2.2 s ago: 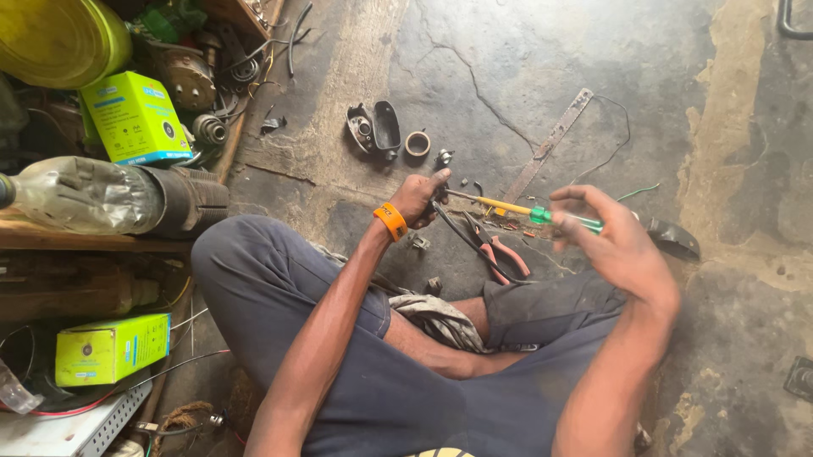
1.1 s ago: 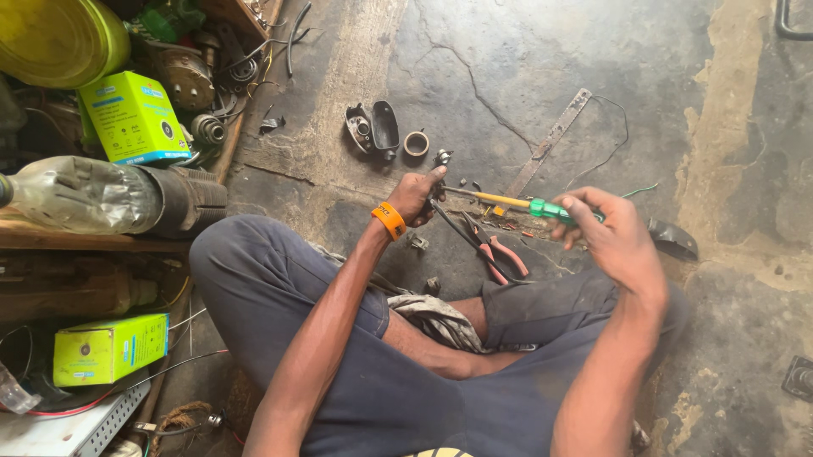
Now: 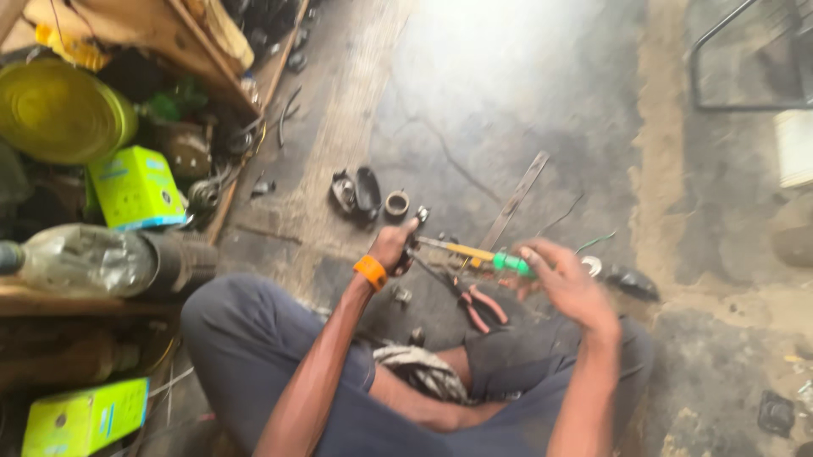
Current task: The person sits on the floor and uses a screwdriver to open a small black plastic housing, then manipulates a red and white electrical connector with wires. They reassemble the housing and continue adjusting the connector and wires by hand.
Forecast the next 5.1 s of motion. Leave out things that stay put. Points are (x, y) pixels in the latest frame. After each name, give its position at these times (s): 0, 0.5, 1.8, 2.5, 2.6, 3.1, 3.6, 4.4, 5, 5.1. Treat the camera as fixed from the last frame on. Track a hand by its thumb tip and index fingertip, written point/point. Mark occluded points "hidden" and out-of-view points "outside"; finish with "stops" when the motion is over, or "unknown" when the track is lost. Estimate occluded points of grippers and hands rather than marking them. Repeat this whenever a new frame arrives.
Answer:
green and yellow screwdriver: (494, 259) (495, 259) (505, 259) (513, 242) (512, 235) (490, 229) stops
small black plastic switch housing: (410, 242) (409, 244) hidden (394, 240) (407, 249) (432, 264) (427, 252) (435, 257) (429, 263) (429, 260)
left hand: (417, 215)/(417, 247) (415, 214)/(418, 246) (406, 244)/(381, 240) (401, 220)/(405, 225) (408, 226)/(420, 232) (423, 249)/(444, 250) (414, 244)/(434, 238) (416, 255)/(444, 244) (419, 229)/(445, 246) (418, 229)/(443, 245)
right hand: (522, 255)/(510, 253) (516, 259)/(508, 255) (529, 263)/(522, 255) (537, 250)/(529, 243) (534, 243)/(527, 234) (494, 259)/(504, 234) (478, 262)/(469, 262) (450, 276)/(449, 271) (442, 279)/(443, 276) (443, 279)/(444, 274)

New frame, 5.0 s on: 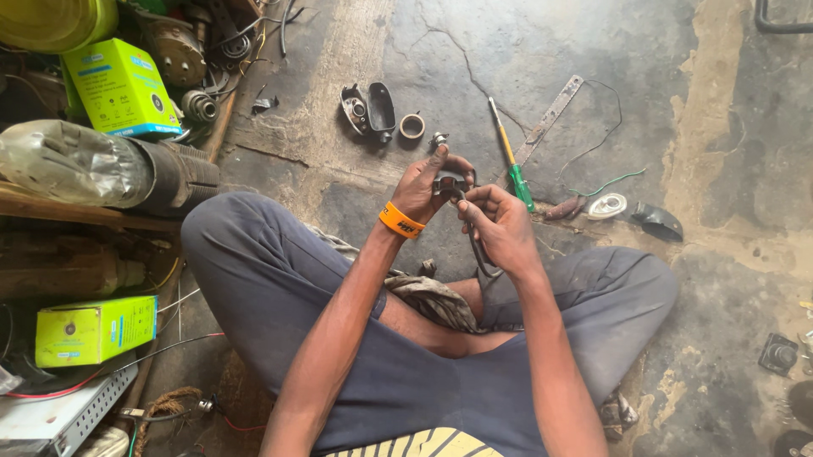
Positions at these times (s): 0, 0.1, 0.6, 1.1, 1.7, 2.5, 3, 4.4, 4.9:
small black plastic switch housing: (448, 187) (448, 184) (451, 184) (454, 185) (458, 188) (466, 192) (480, 183) (494, 194) (499, 190)
red and white connector with black cable: (456, 196) (456, 193) (455, 192) (454, 186) (460, 190) (465, 191) (489, 199) (494, 195) (500, 189)
left hand: (440, 149)/(466, 169) (439, 148)/(464, 169) (438, 146)/(464, 168) (444, 142)/(471, 173) (450, 140)/(485, 169) (457, 146)/(485, 171) (474, 182)/(480, 170) (482, 180)/(488, 176) (485, 210)/(498, 174)
right hand: (462, 205)/(462, 202) (462, 205)/(463, 201) (470, 203)/(465, 201) (483, 202)/(473, 203) (496, 207)/(481, 212) (507, 206)/(496, 204) (495, 198)/(493, 179) (512, 199)/(507, 180) (506, 215)/(518, 177)

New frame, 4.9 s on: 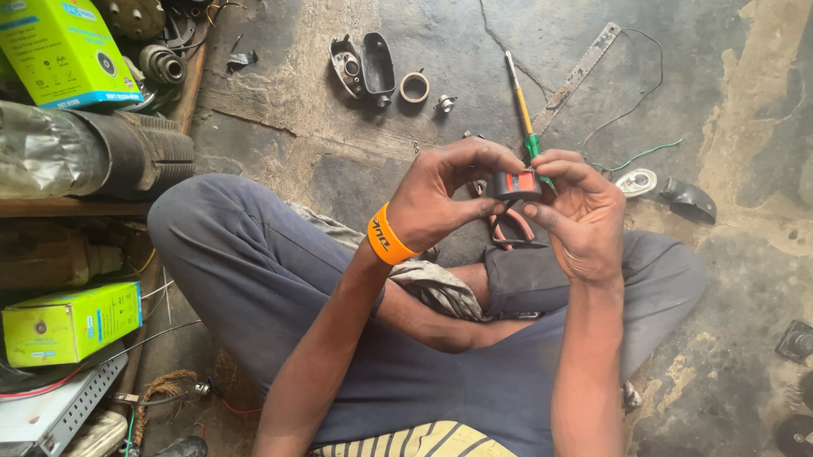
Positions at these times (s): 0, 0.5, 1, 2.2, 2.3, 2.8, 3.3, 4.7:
small black plastic switch housing: (517, 184) (520, 179) (515, 180) (506, 163) (500, 156) (496, 147) (489, 152) (475, 151)
red and white connector with black cable: (518, 183) (518, 193) (508, 191) (498, 182) (498, 178) (494, 176) (514, 180) (552, 209)
left hand: (500, 209)/(519, 167) (505, 186)/(510, 170) (495, 165)/(500, 169) (484, 157)/(486, 158) (484, 157)/(479, 156) (479, 151)/(474, 150) (465, 141)/(471, 145) (472, 164)/(470, 143)
right hand: (523, 212)/(541, 168) (522, 202)/(522, 165) (513, 220)/(512, 167) (517, 208)/(517, 152) (516, 198)/(534, 149) (510, 189)/(516, 174) (535, 185)/(532, 167) (568, 202)/(562, 197)

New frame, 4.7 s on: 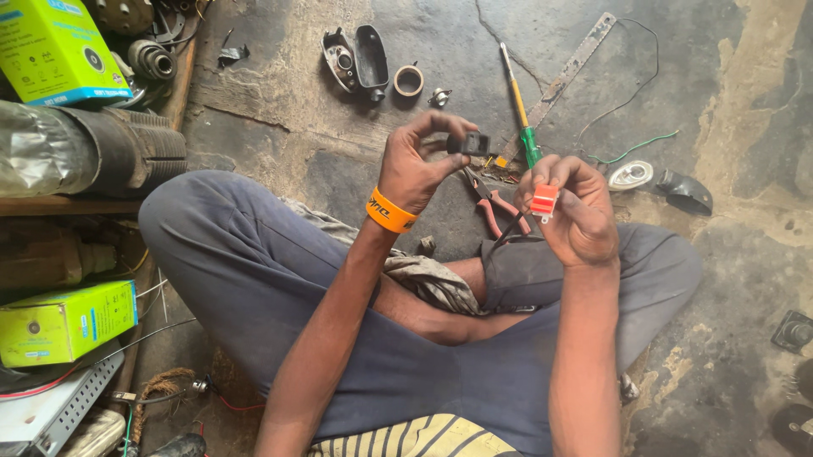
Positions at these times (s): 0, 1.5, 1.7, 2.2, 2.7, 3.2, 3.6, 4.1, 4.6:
small black plastic switch housing: (469, 143) (502, 78) (463, 126) (438, 121) (417, 133) (464, 204) (467, 220) (461, 258) (470, 278)
red and white connector with black cable: (544, 201) (556, 185) (501, 165) (467, 178) (406, 138) stops
left hand: (466, 158)/(464, 136) (465, 58)/(497, 75) (422, 101)/(460, 111) (403, 114)/(424, 108) (407, 136)/(424, 98) (476, 217)/(488, 184) (469, 195)/(481, 212) (463, 234)/(464, 245) (486, 244)/(483, 257)
right hand: (563, 195)/(557, 189) (561, 181)/(559, 172) (514, 170)/(511, 161) (470, 163)/(467, 158) (717, 253)/(716, 242) (599, 396)/(596, 377) (604, 364)/(609, 349) (670, 406)/(668, 400) (456, 360)/(480, 314)

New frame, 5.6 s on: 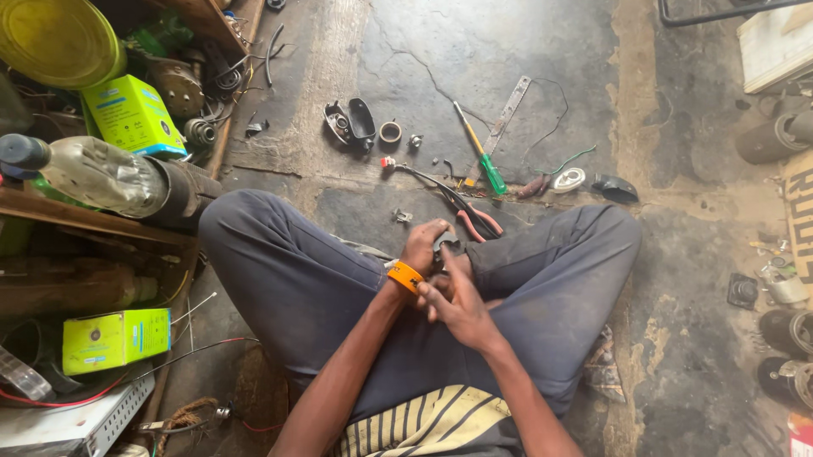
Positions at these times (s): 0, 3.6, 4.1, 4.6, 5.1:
small black plastic switch housing: (446, 248) hidden (443, 253) (454, 254) (465, 277)
left hand: (446, 215)/(456, 230) (431, 196)/(452, 224) (428, 215)/(455, 247) (435, 218)/(455, 250) (469, 241)/(461, 273)
right hand: (423, 287)/(444, 244) (479, 212)/(483, 230) (476, 264)/(471, 246) (471, 263)/(464, 251) (477, 294)/(467, 286)

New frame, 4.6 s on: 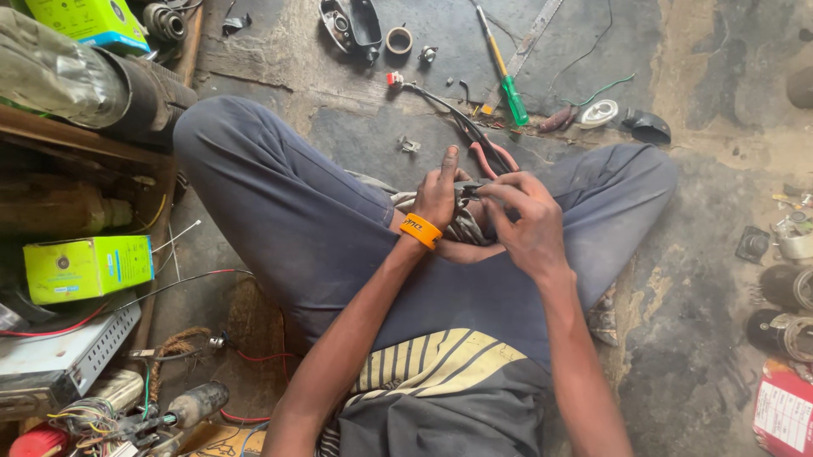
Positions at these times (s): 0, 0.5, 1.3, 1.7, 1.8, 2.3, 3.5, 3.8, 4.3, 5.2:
small black plastic switch housing: (469, 192) (478, 217) (477, 226) (473, 222) (475, 222) (477, 215) (472, 222) (483, 222) (474, 207) (472, 192)
left hand: (451, 149)/(467, 187) (484, 177)/(469, 212) (486, 178)/(481, 216) (485, 180)/(475, 215) (486, 181)/(471, 214) (478, 164)/(481, 205) (485, 182)/(488, 195) (478, 175)/(472, 205) (473, 165)/(489, 203) (459, 153)/(488, 187)
right hand: (490, 203)/(484, 189) (492, 237)/(481, 229) (538, 217)/(528, 186) (476, 237)/(476, 226) (479, 235)/(481, 228) (518, 227)/(501, 202) (492, 248)/(481, 221) (495, 256)/(496, 228) (497, 254)/(490, 230) (484, 222)/(479, 217)

